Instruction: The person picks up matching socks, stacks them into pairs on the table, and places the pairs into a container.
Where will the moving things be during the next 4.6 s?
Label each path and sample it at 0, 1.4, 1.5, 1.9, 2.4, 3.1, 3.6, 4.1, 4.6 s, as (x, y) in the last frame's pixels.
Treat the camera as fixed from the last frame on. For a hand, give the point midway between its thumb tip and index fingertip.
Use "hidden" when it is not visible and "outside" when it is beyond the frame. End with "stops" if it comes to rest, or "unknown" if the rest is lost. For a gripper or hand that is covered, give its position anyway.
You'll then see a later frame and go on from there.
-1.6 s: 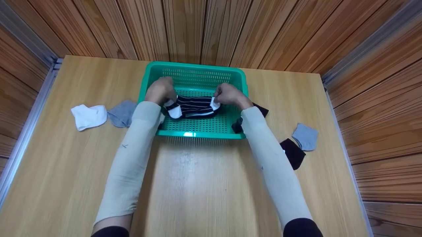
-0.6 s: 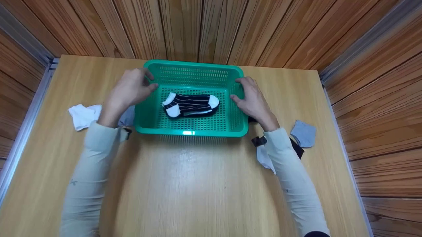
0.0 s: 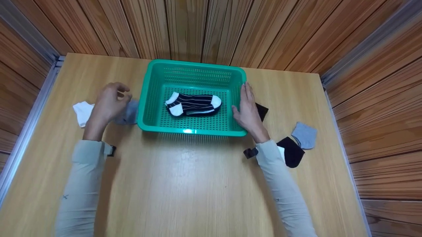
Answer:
gray ankle sock: (129, 113) (132, 122) (133, 126) (141, 138) (168, 156) (187, 168) (188, 167) (190, 172) (199, 170)
left hand: (134, 93) (137, 126) (138, 130) (148, 140) (168, 147) (188, 160) (193, 164) (188, 166) (180, 164)
right hand: (240, 95) (244, 96) (244, 95) (244, 94) (220, 136) (190, 174) (194, 181) (210, 169) (228, 166)

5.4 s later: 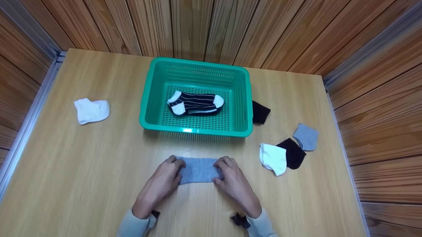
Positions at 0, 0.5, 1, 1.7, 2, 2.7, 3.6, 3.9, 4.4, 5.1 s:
left hand: (187, 171) (187, 170) (185, 171) (181, 150) (175, 132) (161, 91) (161, 85) stops
right hand: (217, 172) (220, 167) (221, 169) (254, 151) (280, 144) (312, 133) (308, 132) (308, 133) (309, 133) (309, 128)

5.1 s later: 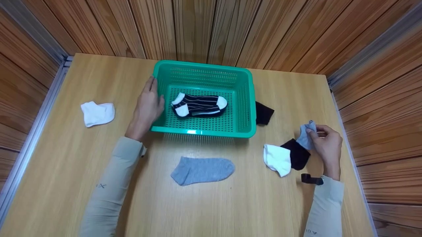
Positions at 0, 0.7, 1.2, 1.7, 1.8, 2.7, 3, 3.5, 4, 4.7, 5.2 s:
gray ankle sock: (307, 135) (288, 144) (257, 155) (239, 164) (234, 166) (211, 170) (212, 166) (211, 167) (216, 168) (218, 170) (218, 177)
left hand: (164, 87) (164, 87) (162, 86) (199, 138) (206, 149) (213, 170) (216, 168) (217, 171) (203, 166) (199, 164) (214, 166)
right hand: (313, 129) (294, 137) (262, 147) (244, 156) (241, 158) (221, 166) (217, 166) (219, 166) (237, 163) (243, 164) (222, 168)

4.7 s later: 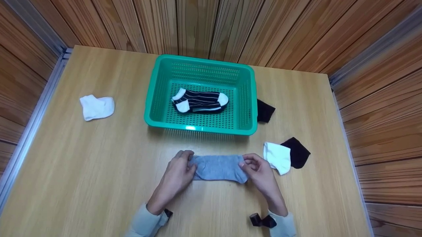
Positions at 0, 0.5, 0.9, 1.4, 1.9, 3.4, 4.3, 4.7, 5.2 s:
gray ankle sock: (218, 167) (218, 174) (205, 180) (207, 174) (208, 169) (204, 167) (205, 169) (204, 168) (203, 165)
left hand: (199, 160) (214, 163) (212, 163) (210, 165) (198, 164) (180, 164) (188, 164) (189, 164) (186, 160)
right hand: (243, 162) (222, 165) (212, 168) (225, 161) (228, 160) (231, 162) (232, 167) (232, 165) (234, 161)

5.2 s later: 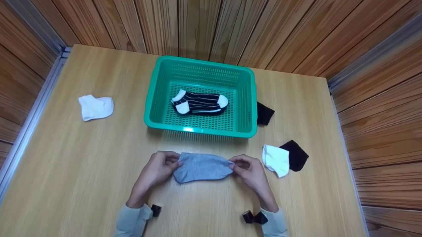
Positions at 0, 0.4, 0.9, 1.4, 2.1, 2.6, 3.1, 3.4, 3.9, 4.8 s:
gray ankle sock: (202, 167) (205, 159) (208, 140) (207, 114) (201, 95) (200, 98) stops
left hand: (185, 162) (186, 154) (189, 133) (188, 108) (183, 91) (184, 92) (182, 95) (182, 96) (181, 95) (172, 68)
right hand: (233, 164) (238, 155) (243, 137) (239, 107) (229, 91) (228, 93) (226, 102) (224, 102) (224, 100) (242, 89)

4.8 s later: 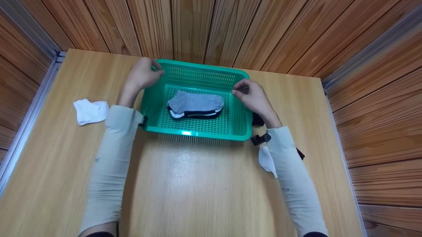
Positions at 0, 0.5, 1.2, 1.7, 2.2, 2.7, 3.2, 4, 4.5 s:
white ankle sock: (91, 111) (91, 111) (91, 111) (98, 110) (102, 112) (116, 122) (135, 137) (174, 157) (193, 165)
left hand: (166, 71) (133, 76) (112, 97) (101, 110) (102, 114) (120, 122) (140, 137) (177, 158) (196, 165)
right hand: (236, 90) (244, 96) (240, 99) (238, 100) (238, 102) (238, 102) (238, 101) (218, 136) (199, 165)

